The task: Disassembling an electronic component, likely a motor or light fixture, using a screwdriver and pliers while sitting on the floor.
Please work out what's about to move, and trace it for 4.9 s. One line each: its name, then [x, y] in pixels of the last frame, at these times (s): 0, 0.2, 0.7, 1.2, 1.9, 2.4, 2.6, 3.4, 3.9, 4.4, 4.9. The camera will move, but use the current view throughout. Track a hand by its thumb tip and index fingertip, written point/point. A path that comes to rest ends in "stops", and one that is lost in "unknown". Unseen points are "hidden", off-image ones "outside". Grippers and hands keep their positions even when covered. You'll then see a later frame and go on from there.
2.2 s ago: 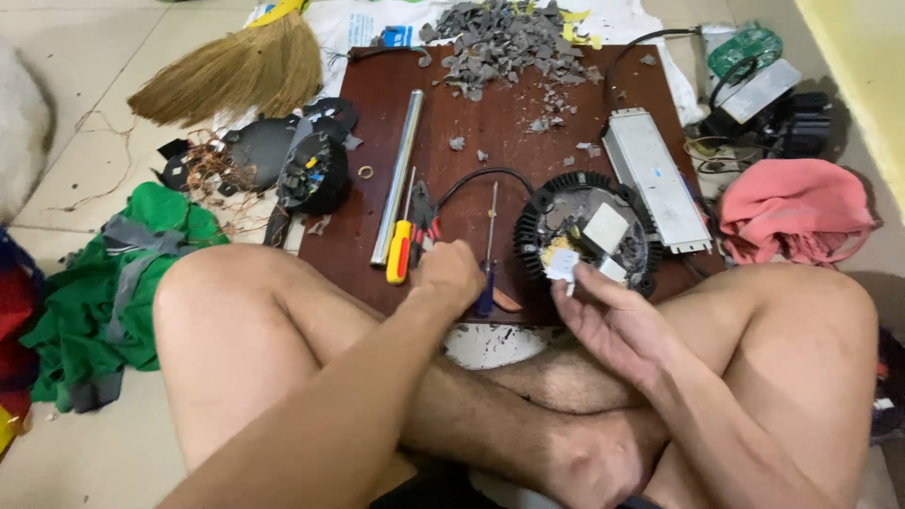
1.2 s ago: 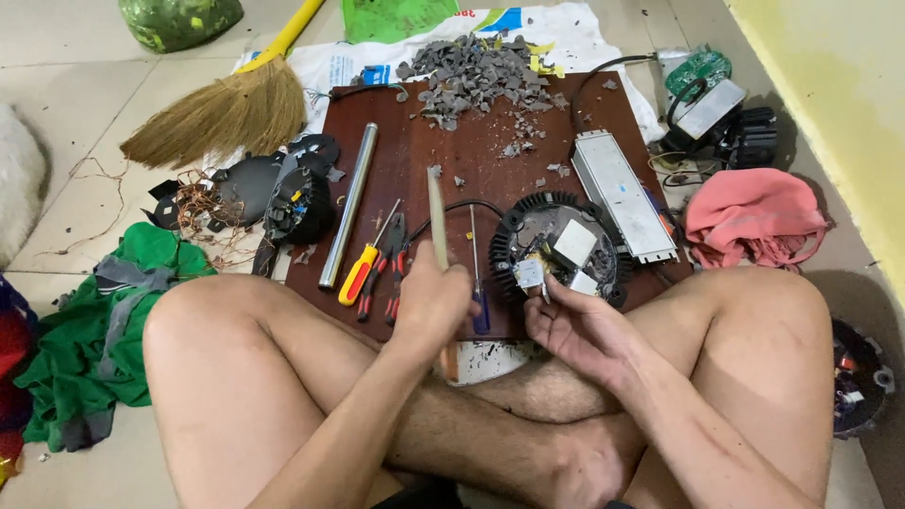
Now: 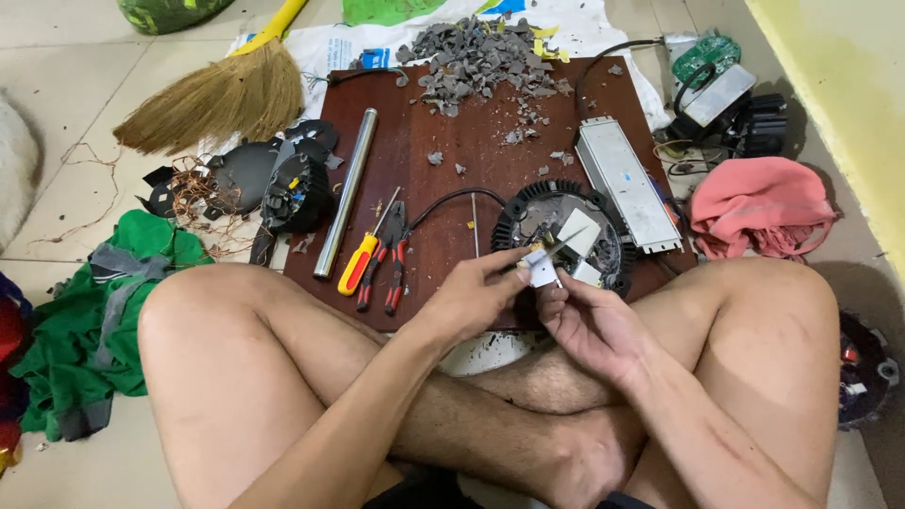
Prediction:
wooden-handled knife: [526, 264] [516, 264] [498, 261] [475, 267] [443, 275] [271, 215] [369, 238] [407, 242] [400, 242] stops
blue-handled screwdriver: [475, 238] [475, 238] [475, 238] [475, 238] [475, 238] [475, 238] [475, 238] [475, 238] [413, 252] [300, 259] [334, 238]
round black finned lamp housing: [563, 245] [563, 245] [563, 245] [563, 245] [563, 245] [563, 245] [559, 254] [554, 251] [556, 248] [536, 257] [543, 255]
small silver-white metal plate: [540, 270] [538, 270] [542, 268] [539, 266] [478, 255] hidden hidden hidden hidden hidden hidden
left hand: [529, 274]/[527, 253] [528, 281]/[522, 258] [509, 262]/[518, 250] [524, 271]/[525, 265] [474, 254]/[472, 264] [234, 160]/[252, 171] [376, 218]/[385, 227] [440, 291]/[429, 282] [448, 266]/[439, 293] [410, 253]/[410, 263] [466, 233]/[472, 232]
right hand: [558, 273]/[555, 280] [556, 274]/[553, 282] [555, 271]/[554, 278] [553, 272]/[550, 275] [545, 268]/[521, 277] [550, 259]/[543, 261] [592, 236]/[617, 218] [520, 260]/[562, 190] [533, 251]/[584, 185] [524, 252]/[547, 181] [516, 256]/[547, 182]

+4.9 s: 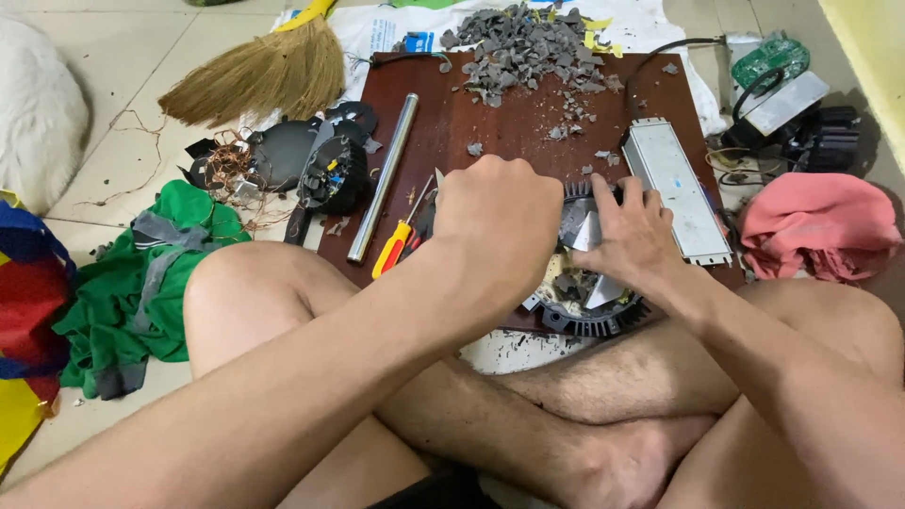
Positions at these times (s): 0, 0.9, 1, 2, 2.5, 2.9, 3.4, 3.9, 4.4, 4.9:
blue-handled screwdriver: [461, 237] [453, 215] [448, 236] [457, 277] [458, 274] [456, 272] [462, 264] [466, 259] [453, 264] [454, 269]
left hand: [516, 231]/[522, 231] [456, 212]/[455, 201] [454, 235]/[454, 228] [455, 279]/[462, 273] [456, 279]/[460, 271] [455, 280]/[459, 274] [488, 245]/[495, 251] [469, 266]/[478, 256] [459, 269]/[467, 261] [479, 272]/[482, 265]
right hand: [557, 257]/[596, 183] [559, 257]/[588, 182] [569, 256]/[590, 180] [553, 248]/[575, 213] [554, 235]/[568, 223] [553, 244]/[579, 219] [534, 250]/[557, 218] [542, 240]/[557, 218] [561, 221]/[570, 215] [590, 213]/[640, 189]

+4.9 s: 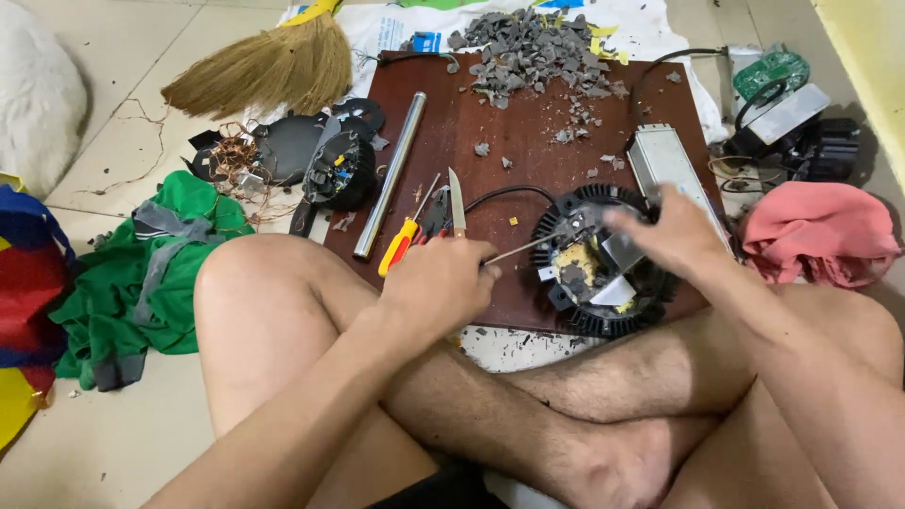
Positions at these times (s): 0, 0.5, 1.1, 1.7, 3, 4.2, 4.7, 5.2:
blue-handled screwdriver: [488, 262] hidden hidden [457, 223] [467, 214] [481, 257] stops
round black finned lamp housing: [601, 260] [585, 263] [582, 268] [571, 264] [578, 268] [581, 272] [575, 277] [573, 279]
left hand: [493, 270]/[495, 265] [470, 245]/[476, 248] [496, 259]/[503, 272] [450, 214]/[439, 221] [468, 203]/[446, 211] [478, 250]/[465, 268] [477, 231]/[469, 232] [457, 246]/[456, 245]
right hand: [599, 216]/[646, 195] [572, 236]/[614, 192] [557, 245]/[583, 199] [575, 212]/[584, 200] [577, 212]/[588, 205] [585, 219]/[591, 201] [574, 223]/[580, 203] [572, 222]/[583, 208]

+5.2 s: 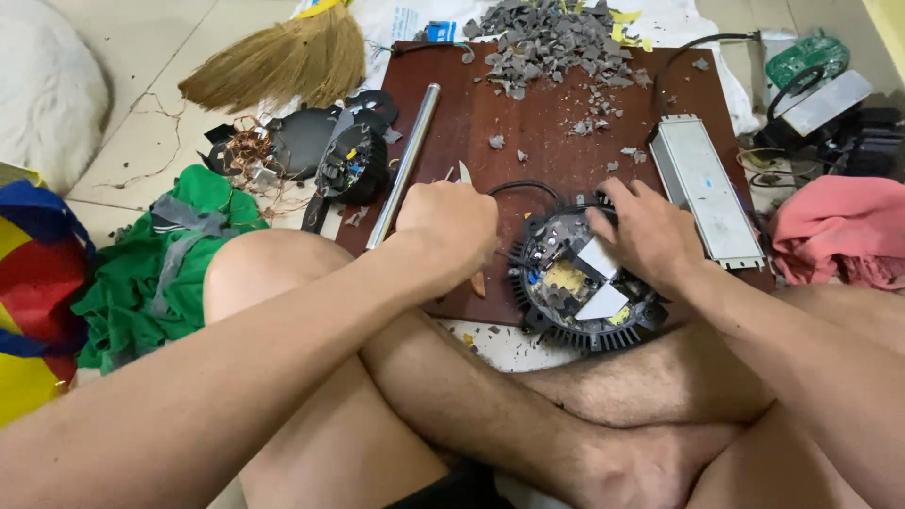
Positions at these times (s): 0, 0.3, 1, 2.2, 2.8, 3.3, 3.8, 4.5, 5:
blue-handled screwdriver: [499, 253] [498, 246] [496, 229] hidden hidden hidden hidden [486, 244] [464, 236]
round black finned lamp housing: [590, 274] [589, 274] [587, 270] [592, 276] [599, 265] [604, 263] [584, 269] [577, 265] [577, 263]
left hand: [469, 240]/[467, 239] [503, 233]/[498, 236] [499, 223]/[471, 204] [513, 262]/[503, 267] [488, 246]/[494, 258] [514, 248]/[507, 271] [489, 243]/[489, 250] [476, 244]/[481, 246] [454, 231]/[459, 240]
right hand: [590, 215]/[601, 201] [589, 214]/[602, 201] [592, 207]/[604, 196] [597, 220]/[602, 184] [530, 299]/[530, 272] [568, 280]/[574, 251] [593, 240]/[636, 239] [614, 232]/[634, 253] [607, 219]/[630, 237]

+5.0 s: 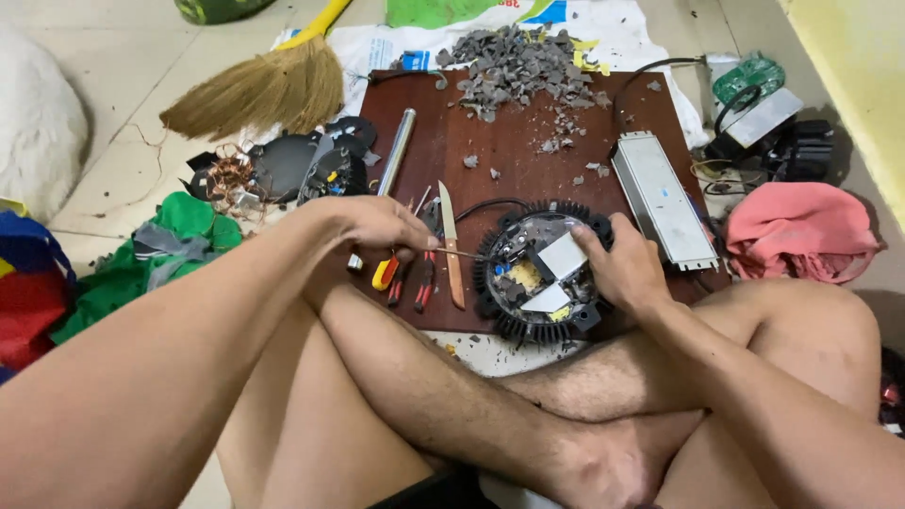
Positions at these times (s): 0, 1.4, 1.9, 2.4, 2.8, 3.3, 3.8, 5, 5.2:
blue-handled screwdriver: [438, 249] [406, 212] [387, 217] [391, 218] [414, 216] [418, 216] [419, 217] [445, 220] [437, 226]
small flat black fragment: hidden hidden hidden hidden hidden hidden hidden [490, 250] [470, 259]
left hand: [429, 244]/[435, 252] [406, 214]/[410, 212] [386, 214]/[397, 220] [393, 212]/[401, 224] [419, 217]/[425, 227] [422, 223]/[423, 224] [423, 222]/[422, 221] [460, 227]/[458, 245] [468, 242]/[455, 252]
right hand: [570, 229]/[593, 246] [524, 253]/[524, 255] [397, 202]/[399, 207] [428, 160]/[428, 157] [548, 278]/[550, 265] [539, 284]/[538, 267] [535, 290]/[529, 274] [506, 253]/[508, 249] [482, 260]/[476, 252]

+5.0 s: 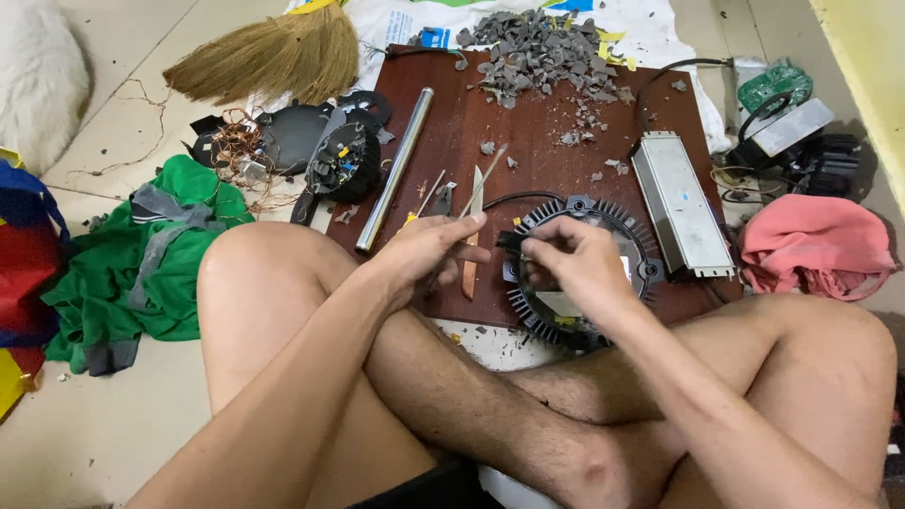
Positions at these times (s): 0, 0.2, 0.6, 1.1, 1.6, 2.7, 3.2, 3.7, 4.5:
blue-handled screwdriver: [468, 206] [459, 213] [457, 213] [451, 199] [412, 203] [439, 217] [454, 213] [485, 255] [516, 234]
small flat black fragment: [511, 242] [491, 249] [486, 242] [475, 227] [378, 154] hidden hidden hidden hidden
left hand: [485, 216]/[478, 234] [492, 232]/[475, 241] [482, 248]/[468, 241] [478, 238]/[460, 234] [451, 233]/[455, 239] [456, 225]/[454, 233] [462, 224]/[464, 232] [479, 261]/[490, 254] [477, 258]/[477, 257]
right hand: [528, 246]/[529, 242] [503, 252]/[497, 242] [515, 242]/[509, 238] [481, 224]/[484, 232] [377, 143]/[378, 155] [541, 283]/[535, 267] [547, 183]/[560, 177] [604, 290]/[658, 272] [591, 238]/[629, 221]

